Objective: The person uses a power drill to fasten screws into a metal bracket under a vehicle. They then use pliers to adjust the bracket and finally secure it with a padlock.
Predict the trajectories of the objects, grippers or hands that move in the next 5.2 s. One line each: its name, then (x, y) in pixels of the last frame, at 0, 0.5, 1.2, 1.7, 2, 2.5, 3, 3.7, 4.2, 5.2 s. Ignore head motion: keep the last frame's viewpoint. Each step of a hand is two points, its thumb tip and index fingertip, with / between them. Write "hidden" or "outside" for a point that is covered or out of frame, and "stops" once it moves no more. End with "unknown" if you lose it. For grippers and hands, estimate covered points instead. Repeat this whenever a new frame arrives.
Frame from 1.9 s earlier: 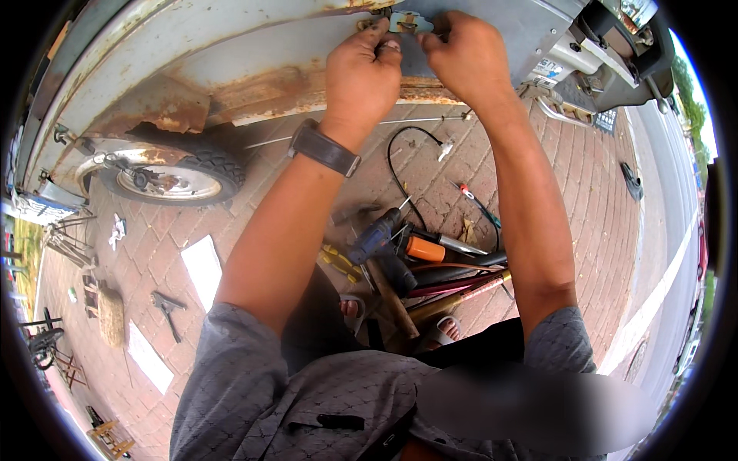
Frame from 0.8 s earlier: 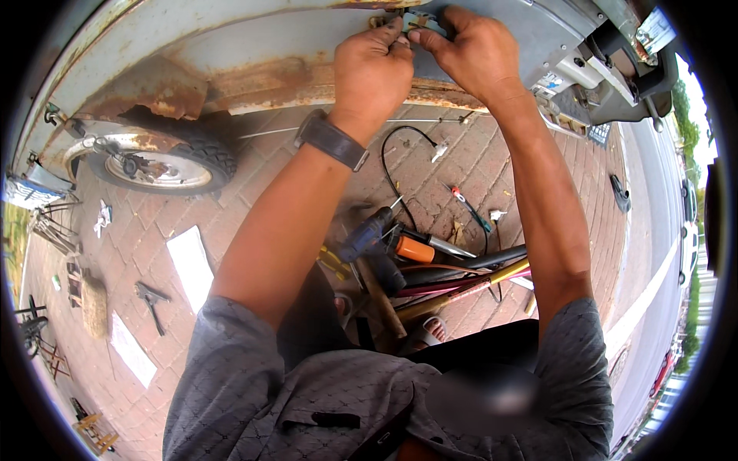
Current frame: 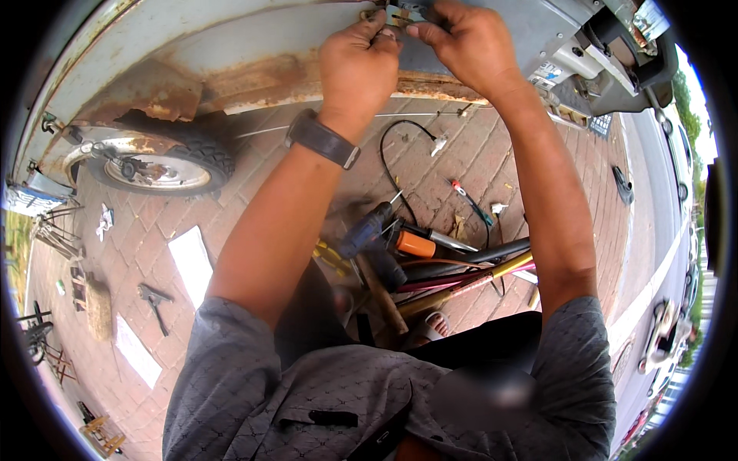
yellow and blue handled pliers: (332, 258) (332, 258) (332, 258) (332, 258) (332, 258) (332, 258) (332, 258) (332, 258) (332, 258) (310, 238)
left hand: (389, 34)/(383, 18) (388, 30)/(384, 15) (392, 33)/(386, 18) (390, 30)/(387, 14) (393, 31)/(388, 11) (390, 29)/(388, 15) (381, 29)/(389, 16) (354, 24)/(355, 20) (285, 201)/(288, 187) (268, 250)/(275, 224)
right hand: (417, 28)/(444, 31) (414, 24)/(438, 30) (426, 26)/(453, 34) (423, 25)/(446, 36) (428, 31)/(444, 37) (417, 29)/(429, 34) (412, 35)/(414, 40) (446, 102)/(447, 99) (390, 230)/(393, 221) (340, 245)/(346, 231)

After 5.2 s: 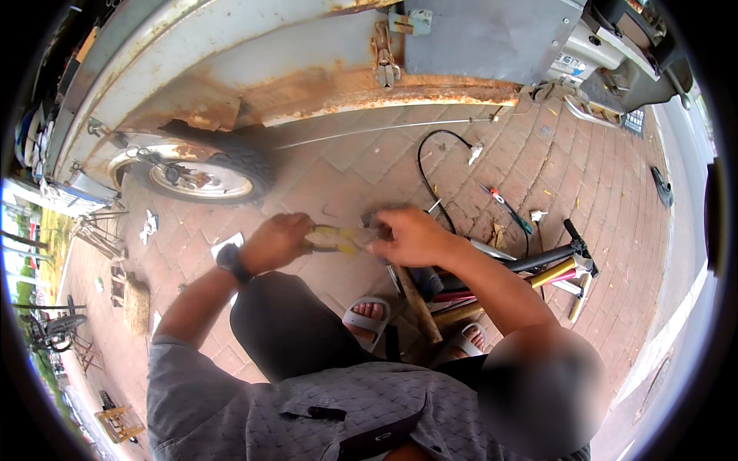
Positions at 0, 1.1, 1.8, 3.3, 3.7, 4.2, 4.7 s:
yellow and blue handled pliers: (343, 239) (457, 103) (435, 75) (416, 72) (412, 74) (411, 76) (419, 75)
left hand: (306, 254)/(313, 229) (374, 29)/(369, 21) (396, 26)/(391, 37) (404, 40)/(393, 39) (409, 40)/(392, 46) (404, 38)/(401, 42) (410, 40)/(397, 49)
right hand: (373, 248)/(381, 235) (451, 139)/(457, 131) (429, 113)/(439, 107) (404, 93)/(429, 80) (399, 96)/(428, 87) (395, 99)/(426, 91) (410, 97)/(433, 85)

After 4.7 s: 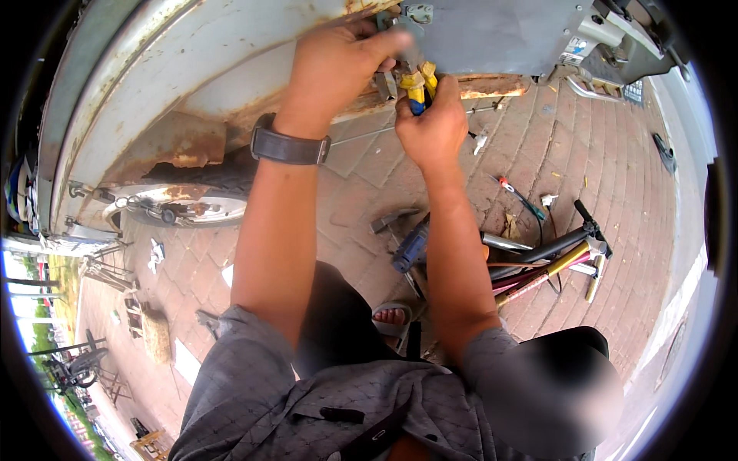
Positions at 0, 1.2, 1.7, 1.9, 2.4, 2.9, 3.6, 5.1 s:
yellow and blue handled pliers: (416, 77) (488, 19) (533, 23) (527, 47) (499, 78) (492, 116) (473, 101) (340, 134)
pale blue metal hasp: (398, 20) (408, 17) (415, 18) (416, 18) (414, 14) (411, 14) (415, 16) (409, 21)
left hand: (403, 39)/(389, 51) (398, 22)/(373, 20) (407, 26)/(384, 25) (421, 32)/(387, 37) (433, 29)/(382, 37) (432, 25)/(380, 29) (452, 42)/(417, 67) (340, 67)/(350, 89)
right hand: (407, 100)/(431, 84) (445, 22)/(461, 14) (489, 23)/(498, 24) (481, 50)/(494, 45) (460, 99)/(474, 95) (463, 144)/(477, 141) (457, 139)/(478, 124) (417, 41)/(449, 47)

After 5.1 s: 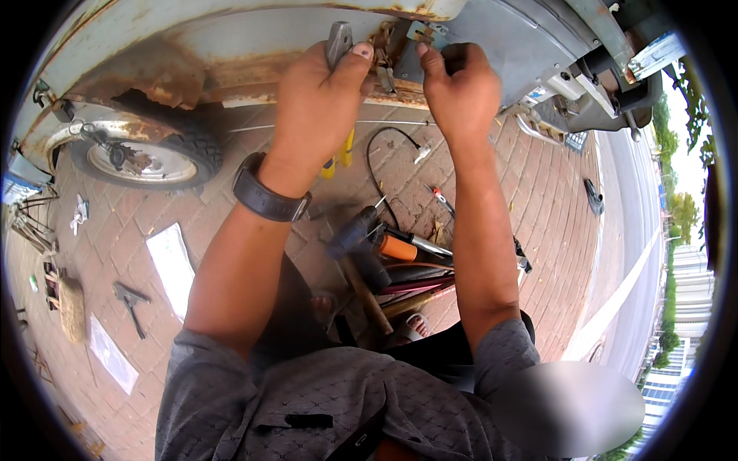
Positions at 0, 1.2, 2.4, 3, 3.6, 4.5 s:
yellow and blue handled pliers: (340, 106) (363, 80) (370, 92) (375, 97) (372, 100) (348, 115)
left hand: (367, 49)/(361, 71) (409, 76)/(400, 42) (427, 65)/(418, 50) (422, 68)/(409, 68) (418, 66)/(411, 65) (391, 81)/(382, 61)
right hand: (422, 52)/(444, 65) (445, 45)/(451, 53) (467, 50)/(472, 61) (450, 54)/(464, 70) (440, 38)/(458, 52) (430, 39)/(437, 41)

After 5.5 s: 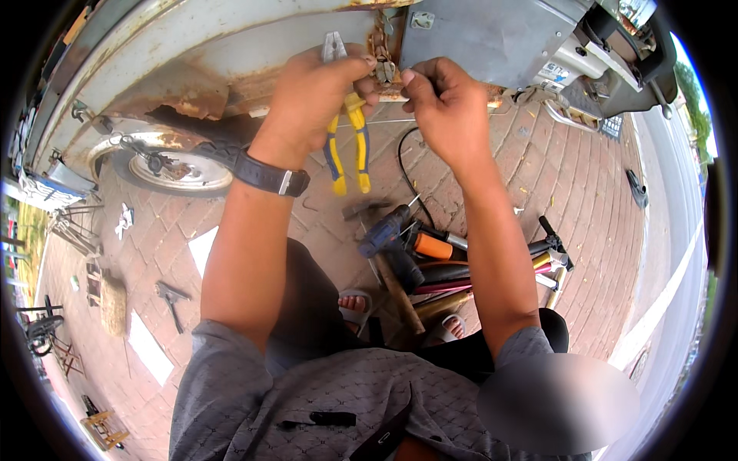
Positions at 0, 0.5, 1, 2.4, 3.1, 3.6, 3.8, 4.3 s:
yellow and blue handled pliers: (345, 109) (391, 114) (471, 113) (472, 104) (485, 96) (479, 122) (483, 126) (518, 143)
pale blue metal hasp: (387, 14) (387, 14) (383, 11) (407, 22) (415, 23) stops
left hand: (369, 62)/(370, 58) (385, 44)/(390, 57) (380, 28)/(369, 18) (407, 34)/(397, 20) (403, 38)/(397, 26) (397, 32)/(387, 18) (401, 33)/(390, 20) (382, 36)/(371, 25)
right hand: (404, 77)/(409, 84) (364, 172)/(358, 175) (428, 157)/(411, 157) (426, 144)/(422, 149) (441, 135)/(441, 146) (442, 157)/(442, 164) (448, 159)/(446, 164) (470, 159)/(463, 141)

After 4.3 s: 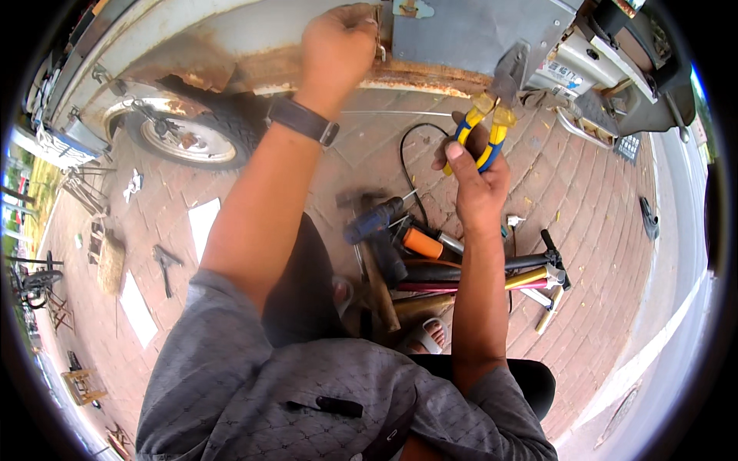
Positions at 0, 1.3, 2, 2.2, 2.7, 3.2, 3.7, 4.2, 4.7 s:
yellow and blue handled pliers: (489, 115) (440, 208) (427, 199) (425, 194) (434, 213) stops
left hand: (374, 19)/(368, 10) (295, 60)/(293, 56) (306, 62)/(301, 57) (293, 71)/(288, 62) (146, 96)/(144, 94) (83, 120)/(84, 127) (52, 120)/(54, 122) (47, 97)/(47, 97) (54, 100)/(48, 97)
right hand: (453, 143)/(450, 126) (442, 224)/(455, 215) (426, 210)/(437, 204) (418, 206)/(430, 200) (430, 169)/(437, 160) (452, 89)/(451, 74) outside outside outside

